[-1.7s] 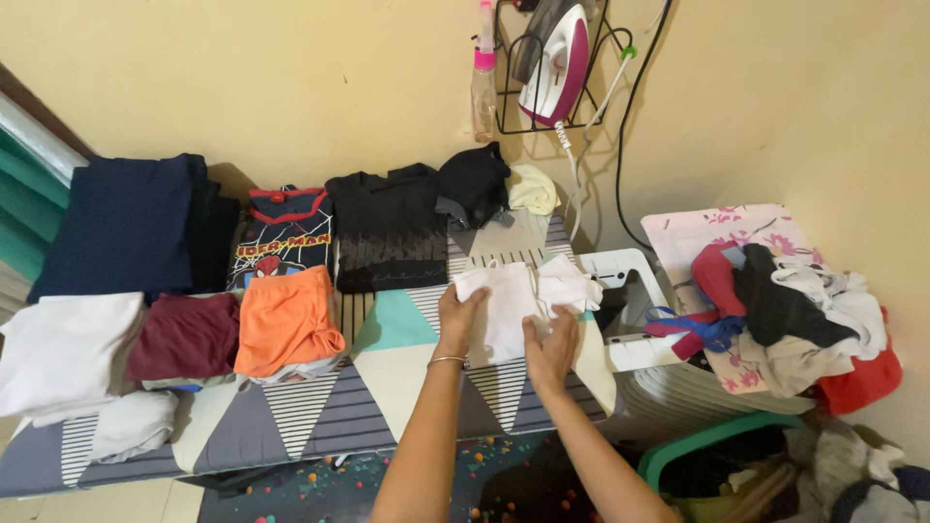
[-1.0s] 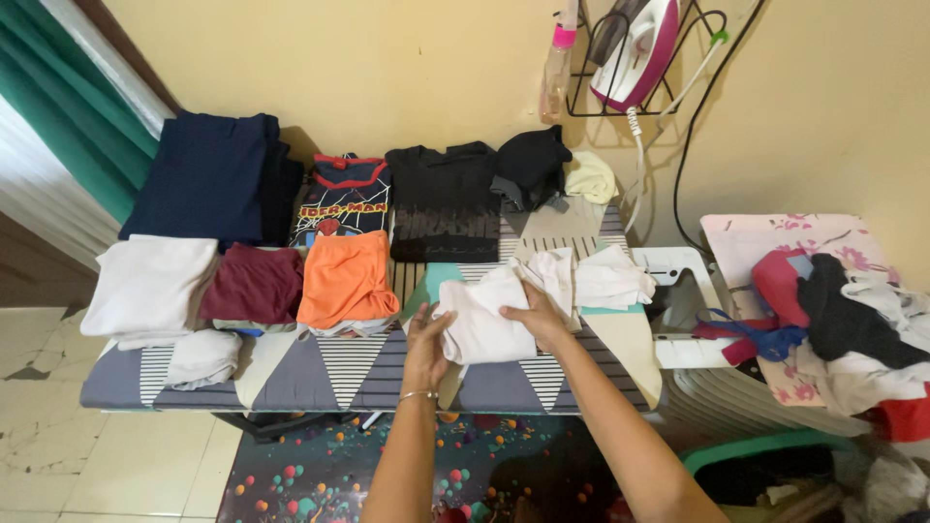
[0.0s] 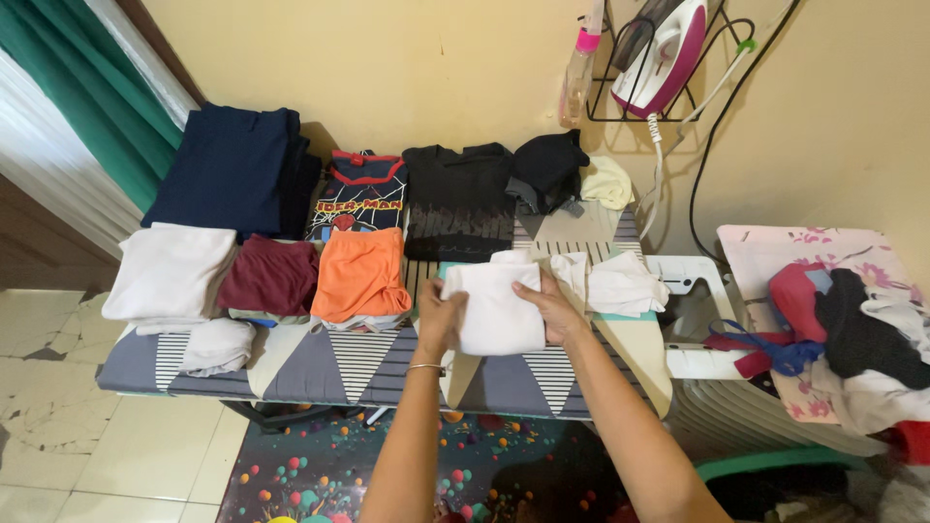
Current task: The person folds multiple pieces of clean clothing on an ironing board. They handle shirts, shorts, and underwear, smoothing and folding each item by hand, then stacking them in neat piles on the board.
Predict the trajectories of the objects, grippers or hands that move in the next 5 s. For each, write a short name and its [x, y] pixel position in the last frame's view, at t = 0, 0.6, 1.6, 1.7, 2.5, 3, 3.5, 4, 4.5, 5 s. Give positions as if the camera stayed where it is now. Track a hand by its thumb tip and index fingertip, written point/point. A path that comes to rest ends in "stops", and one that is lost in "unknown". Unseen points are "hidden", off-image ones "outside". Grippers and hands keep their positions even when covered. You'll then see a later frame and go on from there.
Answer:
folded white garment: [497, 307] [475, 317] [279, 271] [233, 272] [144, 270] [151, 276] stops
white tank top: [600, 283] [600, 283] [600, 283] [600, 283] [600, 283] [600, 283] [600, 283] [569, 284] [529, 269] [536, 266]
left hand: [464, 291]/[451, 282] [469, 315]/[435, 294] [225, 260]/[200, 256] [183, 267]/[169, 262] [130, 259]/[106, 227] [170, 248]/[141, 220] [423, 244]/[415, 211] [551, 312]/[520, 259] [517, 238]/[518, 222] [513, 268]/[502, 254]
right hand: [514, 288]/[514, 268] [482, 315]/[490, 280] [307, 251]/[318, 214] [259, 250]/[268, 214] [171, 264]/[168, 222] [177, 263]/[182, 231] [453, 243]/[469, 220] [560, 277]/[563, 262] [559, 263]/[569, 229] [572, 260]/[567, 260]

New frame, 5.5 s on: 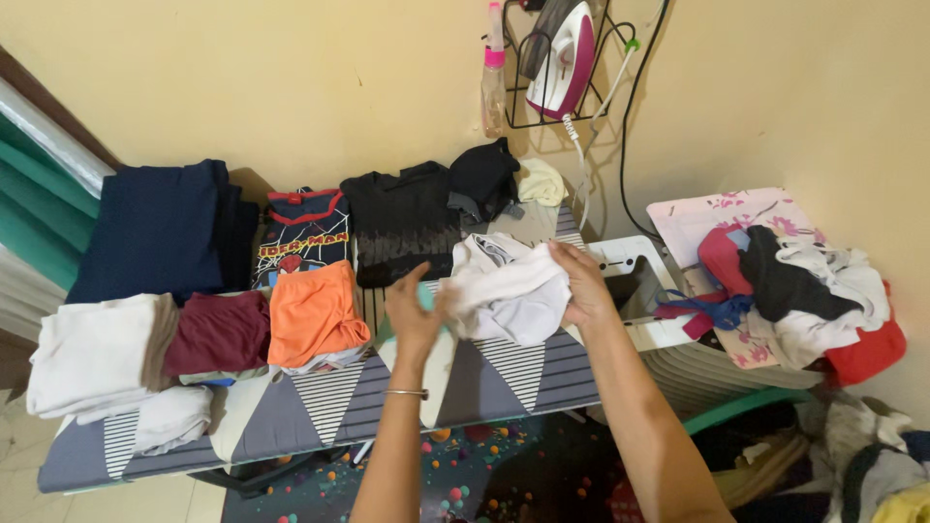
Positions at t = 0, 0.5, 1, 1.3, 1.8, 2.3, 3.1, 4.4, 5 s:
white tank top: [509, 291] [512, 291] [498, 317] [499, 326] [482, 308] [471, 280] [531, 285] [498, 272] [487, 267]
left hand: [454, 293]/[427, 270] [441, 286]/[448, 283] [476, 317]/[471, 313] [477, 304]/[476, 299] [394, 291]/[405, 285] [383, 261]/[412, 247] [473, 273]/[487, 291] [396, 234]/[388, 204] [378, 223]/[371, 202]
right hand: [550, 247]/[544, 247] [559, 255]/[556, 239] [515, 300]/[525, 304] [486, 286]/[481, 271] [545, 237]/[545, 225] [555, 240]/[539, 237] [579, 204]/[550, 202] [613, 201]/[602, 191] [605, 204]/[604, 183]

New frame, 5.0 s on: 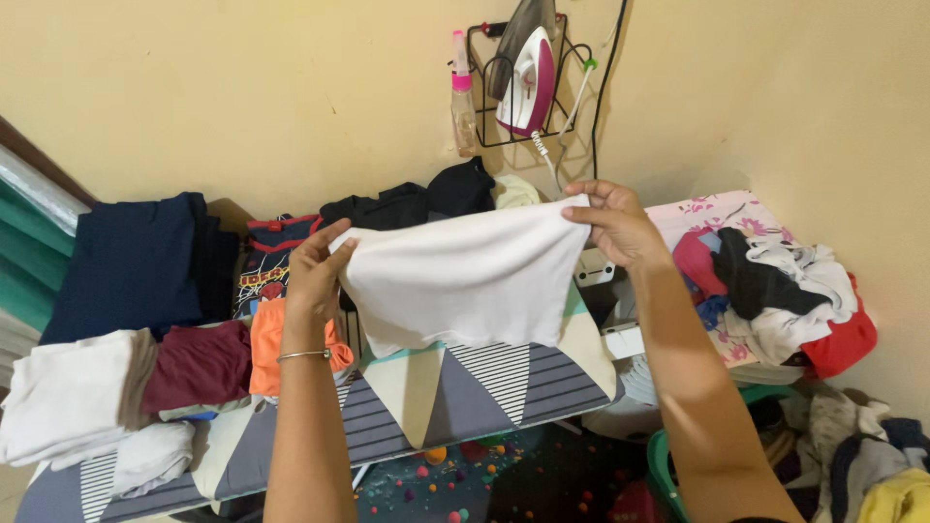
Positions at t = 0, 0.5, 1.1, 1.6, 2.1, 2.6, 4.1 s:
white tank top: [462, 279] [472, 246] [496, 315] [483, 323] [490, 330] stops
left hand: [353, 243]/[347, 223] [371, 201]/[369, 185] [422, 389]/[425, 377] [432, 356]/[412, 345] [477, 356]/[449, 322] [481, 369]/[461, 332] [533, 359]/[519, 326]
right hand: [571, 211]/[570, 191] [588, 179]/[588, 168] [600, 336]/[595, 338] [526, 322]/[528, 309] [427, 287]/[440, 268] [438, 279]/[438, 261] [513, 314]/[511, 292]

